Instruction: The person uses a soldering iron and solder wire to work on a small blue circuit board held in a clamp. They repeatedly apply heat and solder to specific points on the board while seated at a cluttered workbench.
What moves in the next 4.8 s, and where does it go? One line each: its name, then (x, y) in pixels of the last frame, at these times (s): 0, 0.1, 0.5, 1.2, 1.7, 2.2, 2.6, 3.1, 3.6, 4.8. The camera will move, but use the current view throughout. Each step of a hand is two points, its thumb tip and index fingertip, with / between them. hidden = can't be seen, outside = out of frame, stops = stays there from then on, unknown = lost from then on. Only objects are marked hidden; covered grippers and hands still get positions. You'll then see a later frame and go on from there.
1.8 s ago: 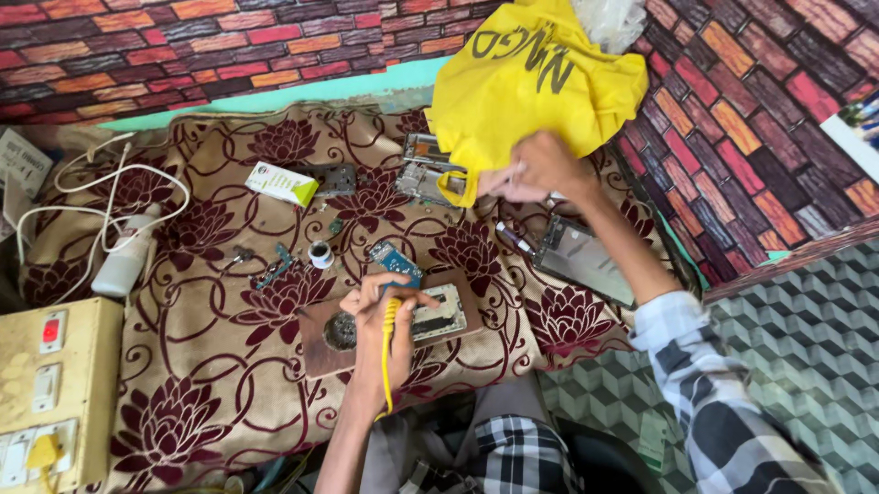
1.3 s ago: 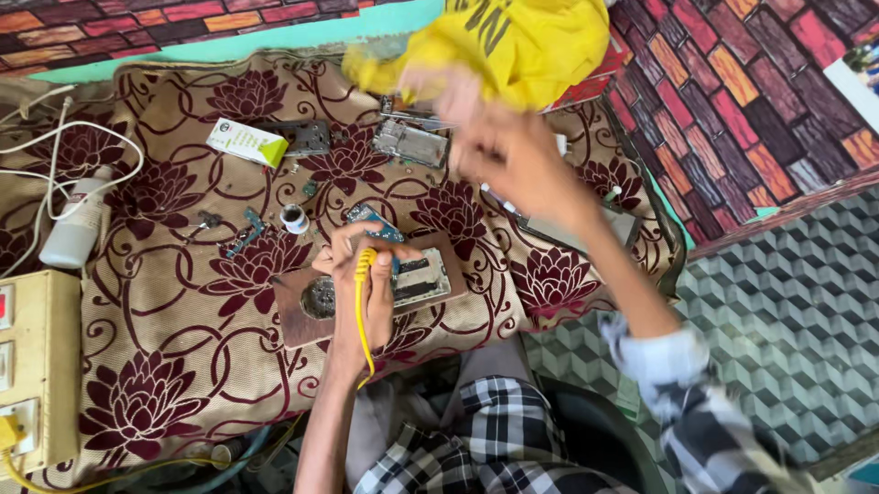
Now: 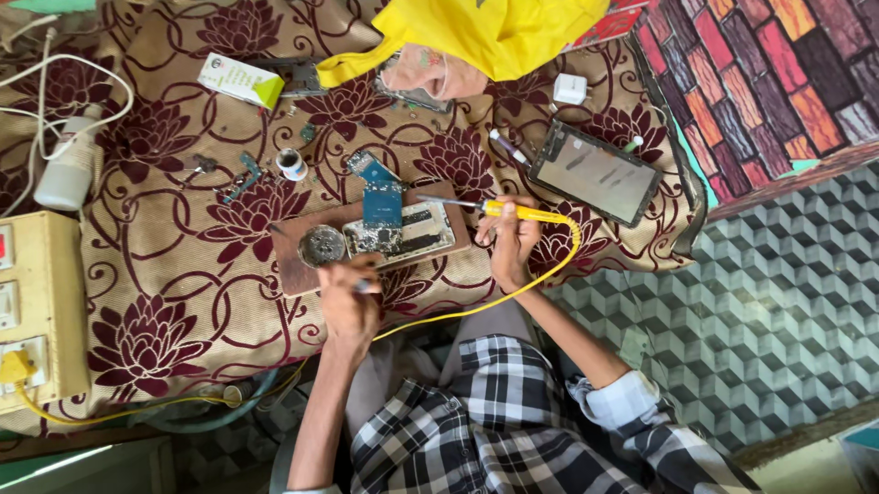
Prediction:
yellow soldering iron: (505, 210) (499, 215) (493, 223) (486, 216) (490, 221) (475, 200) (445, 177) (461, 187) (463, 195) (507, 219)
small screwdriver with gray cap: (363, 285) (337, 273) (328, 269) (360, 284) (347, 279) (341, 282) (348, 288) (349, 282) (340, 273) (343, 281)
left hand: (360, 273)/(372, 267) (338, 264)/(345, 262) (334, 265)/(335, 257) (365, 269)/(365, 257) (358, 268)/(364, 265) (349, 270)/(355, 268) (358, 280)/(359, 273) (361, 275)/(362, 271) (351, 268)/(358, 265) (350, 285)/(356, 261)
right hand: (510, 206)/(497, 202) (503, 211)/(490, 210) (491, 215)/(479, 219) (470, 207)/(469, 222) (481, 212)/(477, 223) (462, 198)/(463, 206) (420, 192)/(439, 199) (440, 190)/(451, 196) (438, 201)/(449, 202) (509, 210)/(496, 215)

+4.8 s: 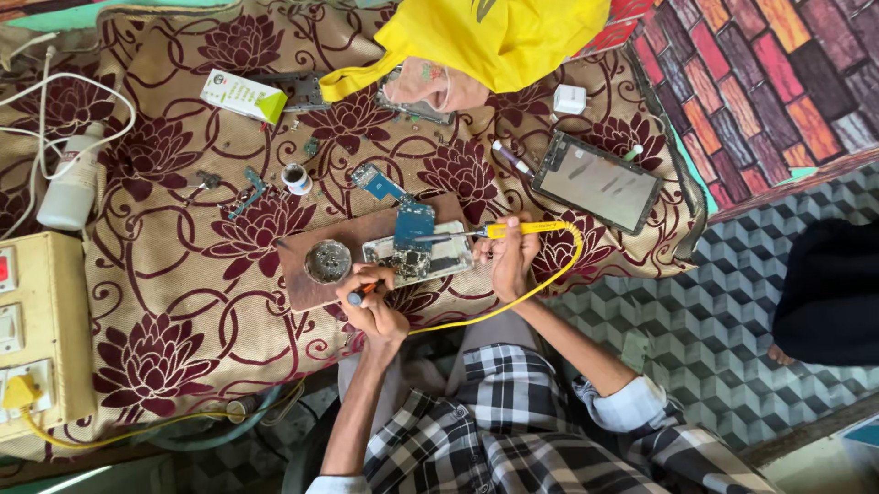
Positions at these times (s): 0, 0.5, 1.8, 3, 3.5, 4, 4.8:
yellow soldering iron: (511, 229) (514, 242) (478, 218) (495, 243) (453, 210) (460, 207) (473, 230)
small screwdriver with gray cap: (357, 296) (342, 283) (351, 266) (362, 284) (374, 289) stops
blue circuit board: (413, 224) (416, 229) (402, 219) (395, 222) stops
left hand: (365, 300)/(368, 277) (351, 282)/(352, 267) (359, 266)/(366, 263) (371, 272)/(379, 261) (383, 276)/(386, 278) stops
right hand: (513, 221)/(500, 225) (519, 239)/(510, 228) (473, 220)/(471, 210) (485, 232)/(489, 241) (429, 217)/(444, 218) (434, 219)/(442, 215) (449, 236)/(461, 237)

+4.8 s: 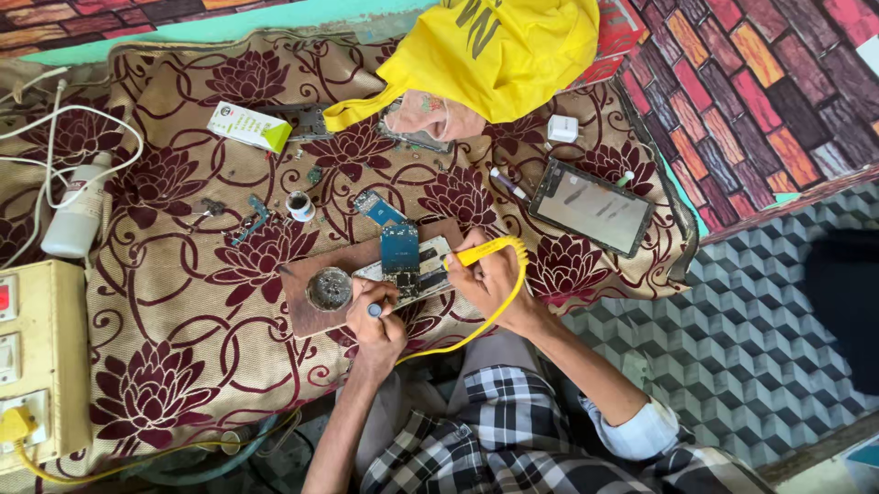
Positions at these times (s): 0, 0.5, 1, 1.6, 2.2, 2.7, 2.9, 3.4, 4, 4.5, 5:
yellow soldering iron: (475, 254) (488, 249) (508, 257) (505, 255) (464, 221) (485, 223) (481, 211) (473, 210) (504, 237) (513, 238) (516, 262)
small screwdriver with gray cap: (375, 309) (393, 309) (373, 321) (381, 322) (389, 324) (388, 324) (389, 324) (387, 324) (388, 324) (354, 303) (370, 321)
left hand: (385, 301)/(387, 299) (394, 302)/(401, 287) (384, 302)/(389, 292) (393, 303)/(396, 292) (401, 303)/(402, 289) (399, 305)/(401, 289) (399, 310)/(401, 287) (397, 305)/(400, 287) (400, 309)/(403, 291) (364, 302)/(378, 291) (381, 304)/(387, 299)
right hand: (452, 260)/(464, 261) (470, 248)/(476, 262) (503, 249)/(499, 256) (495, 246)/(497, 253) (448, 228)/(458, 229) (470, 224)/(475, 229) (463, 214)/(468, 219) (458, 217)/(464, 221) (489, 238)/(492, 242) (514, 231)/(509, 237) (515, 254)/(515, 257)

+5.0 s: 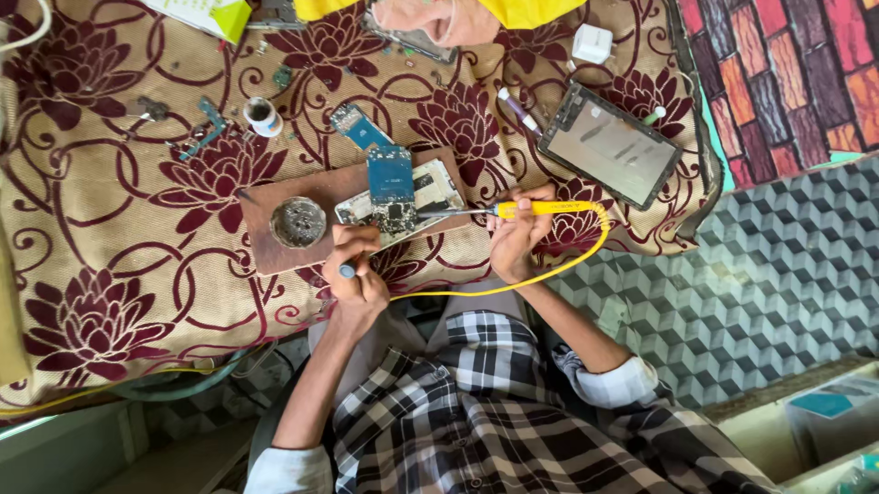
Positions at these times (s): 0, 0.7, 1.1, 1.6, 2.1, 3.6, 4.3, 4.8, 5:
yellow soldering iron: (522, 209) (518, 206) (516, 206) (517, 206) (522, 203) (513, 201) (486, 187) (478, 141) (486, 163)
small screwdriver with gray cap: (347, 270) (356, 270) (362, 272) (366, 271) (368, 271) (357, 268) (360, 267) (372, 266) (365, 261)
left hand: (361, 252)/(368, 244) (370, 246)/(376, 239) (377, 260)/(382, 239) (382, 257)/(385, 239) (380, 252)/(384, 239) (372, 249)/(379, 237) stops
right hand: (521, 200)/(521, 202) (522, 200)/(522, 201) (520, 199)/(521, 201) (520, 197)/(520, 199) (524, 196)/(523, 198) (515, 196)/(508, 193) (472, 175)/(483, 184) (463, 139)/(474, 155) (469, 159)/(478, 175)

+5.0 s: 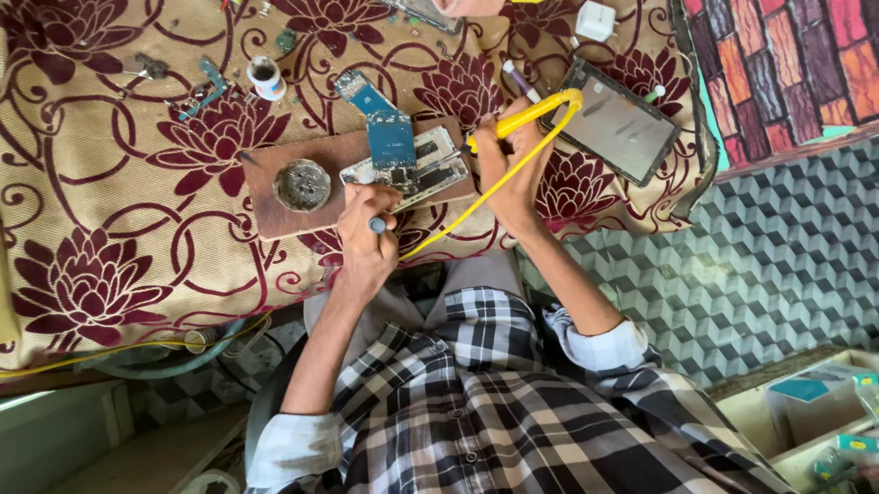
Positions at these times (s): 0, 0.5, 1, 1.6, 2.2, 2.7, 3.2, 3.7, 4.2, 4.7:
yellow soldering iron: (501, 129) (504, 149) (507, 143) (503, 127) (510, 143) (507, 140) (512, 125) (513, 144) (520, 151) (526, 157)
small screwdriver with gray cap: (378, 225) (339, 177) (335, 181) (345, 182) (348, 181) (345, 197) (367, 183) (365, 192) (387, 219) (389, 219)
blue circuit board: (390, 140) (411, 145) (407, 143) (409, 138) (409, 138) (409, 138) (409, 138) (409, 138) (399, 130) (403, 132)
left hand: (387, 212)/(394, 200) (351, 174)/(363, 166) (349, 181)/(361, 170) (356, 176)/(364, 167) (356, 185)/(363, 172) (361, 188)/(371, 183) (378, 175)/(384, 175) (378, 187)/(385, 183) (389, 208)/(398, 189) (389, 210)/(402, 180)
right hand: (484, 124)/(493, 141) (488, 139)/(496, 157) (491, 130)/(494, 146) (483, 122)/(488, 131) (495, 135)/(500, 142) (493, 136)/(499, 139) (493, 129)/(498, 129) (496, 139)/(500, 141) (511, 144)/(509, 149) (529, 149)/(520, 152)

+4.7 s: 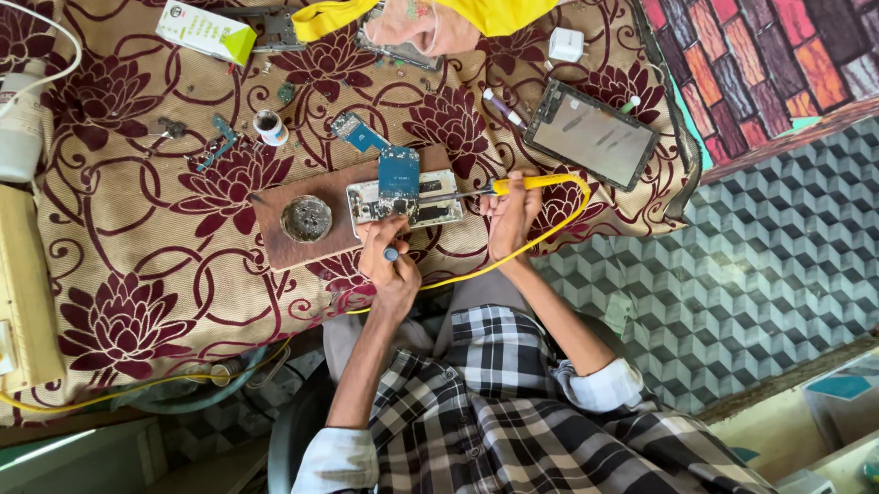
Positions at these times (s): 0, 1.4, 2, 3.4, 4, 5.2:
yellow soldering iron: (516, 184) (514, 203) (504, 188) (504, 185) (524, 177) (516, 201)
small screwdriver with gray cap: (391, 254) (372, 261) stops
right hand: (518, 176)/(511, 179) (514, 195)/(511, 200) (492, 180)/(495, 188) (497, 175)/(496, 185) (519, 170)/(513, 175) (514, 194)/(512, 197)

